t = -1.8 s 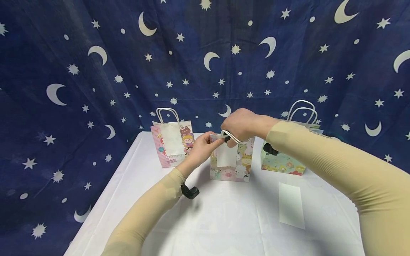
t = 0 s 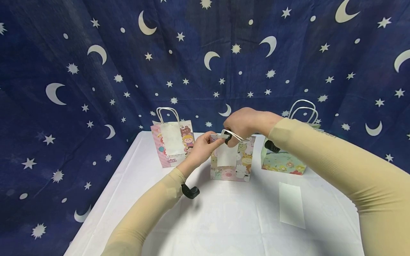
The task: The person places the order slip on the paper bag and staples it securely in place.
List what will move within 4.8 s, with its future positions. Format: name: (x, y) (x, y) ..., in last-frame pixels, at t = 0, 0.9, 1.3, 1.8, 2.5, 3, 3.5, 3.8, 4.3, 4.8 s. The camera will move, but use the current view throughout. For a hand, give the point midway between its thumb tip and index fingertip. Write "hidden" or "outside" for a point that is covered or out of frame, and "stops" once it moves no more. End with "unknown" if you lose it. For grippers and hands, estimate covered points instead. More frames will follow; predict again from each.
black stapler: (228, 136) (228, 132) (231, 121) (236, 114) (254, 107) (265, 114) (274, 130) (277, 141) (281, 152) (287, 162)
pastel cartoon animal paper bag: (233, 158) (232, 157) (232, 157) (232, 157) (232, 156) (232, 156) (232, 152) (231, 151) stops
white order slip: (227, 154) (227, 152) (227, 151) (227, 150) (227, 150) (227, 148) (227, 146) (227, 145) stops
left hand: (223, 141) (223, 141) (223, 141) (223, 141) (224, 139) (224, 138) (224, 135) (223, 133) stops
right hand: (233, 141) (230, 138) (230, 129) (234, 122) (250, 113) (260, 120) (268, 135) (272, 147) (276, 157) (282, 166)

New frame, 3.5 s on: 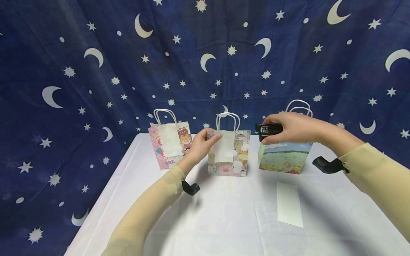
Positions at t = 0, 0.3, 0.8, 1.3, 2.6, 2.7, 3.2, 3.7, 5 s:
black stapler: (269, 130) (273, 141) (277, 152) (283, 161) (317, 184) (319, 185) (329, 195) (331, 200) (332, 201)
right hand: (264, 135) (268, 147) (272, 156) (278, 165) (313, 182) (316, 183) (324, 188) (327, 190) (329, 189)

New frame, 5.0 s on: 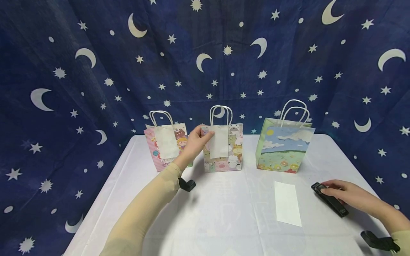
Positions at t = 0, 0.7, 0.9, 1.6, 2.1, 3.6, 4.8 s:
left hand: (213, 133) (213, 131) (213, 130) (211, 123) (203, 119) (260, 159) (278, 188)
right hand: (326, 187) (329, 187) (331, 187) (332, 184) (329, 183) (325, 146) (310, 127)

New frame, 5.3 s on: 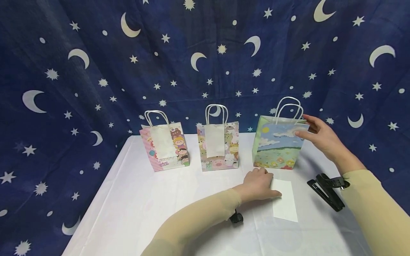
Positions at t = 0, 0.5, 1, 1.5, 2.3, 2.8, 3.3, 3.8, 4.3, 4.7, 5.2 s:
landscape print paper bag: (280, 143) (280, 143) (280, 144) (280, 146) (281, 151) (280, 155) stops
white order slip: (284, 200) (284, 200) (285, 201) (284, 200) (280, 163) (279, 156) (278, 155) stops
left hand: (278, 189) (278, 192) (280, 193) (281, 187) (276, 155) (275, 146) (274, 144) (275, 143) (271, 135) (270, 128) (276, 135)
right hand: (303, 122) (300, 123) (299, 124) (298, 130) (297, 135) (297, 139) (294, 140) stops

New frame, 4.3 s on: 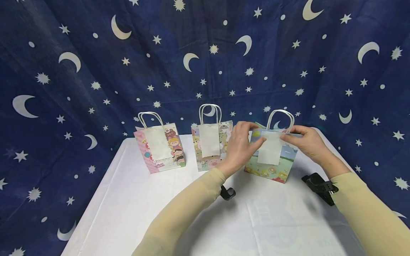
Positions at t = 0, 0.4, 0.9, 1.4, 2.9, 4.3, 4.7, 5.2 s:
right hand: (286, 137) (285, 138) (285, 138) (285, 138) (308, 145) (326, 182) (325, 183) (320, 182)

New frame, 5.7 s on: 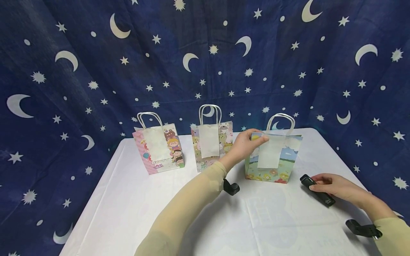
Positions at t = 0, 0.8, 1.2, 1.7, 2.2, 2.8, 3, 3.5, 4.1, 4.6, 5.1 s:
black stapler: (317, 191) (329, 158) (318, 134) (297, 114) (287, 116) (283, 123) (281, 125) (277, 128) (278, 132) (277, 134) (277, 135)
right hand: (315, 183) (330, 148) (315, 125) (295, 110) (283, 114) (278, 125) (277, 127) (277, 132) (276, 136) (276, 139) (277, 141)

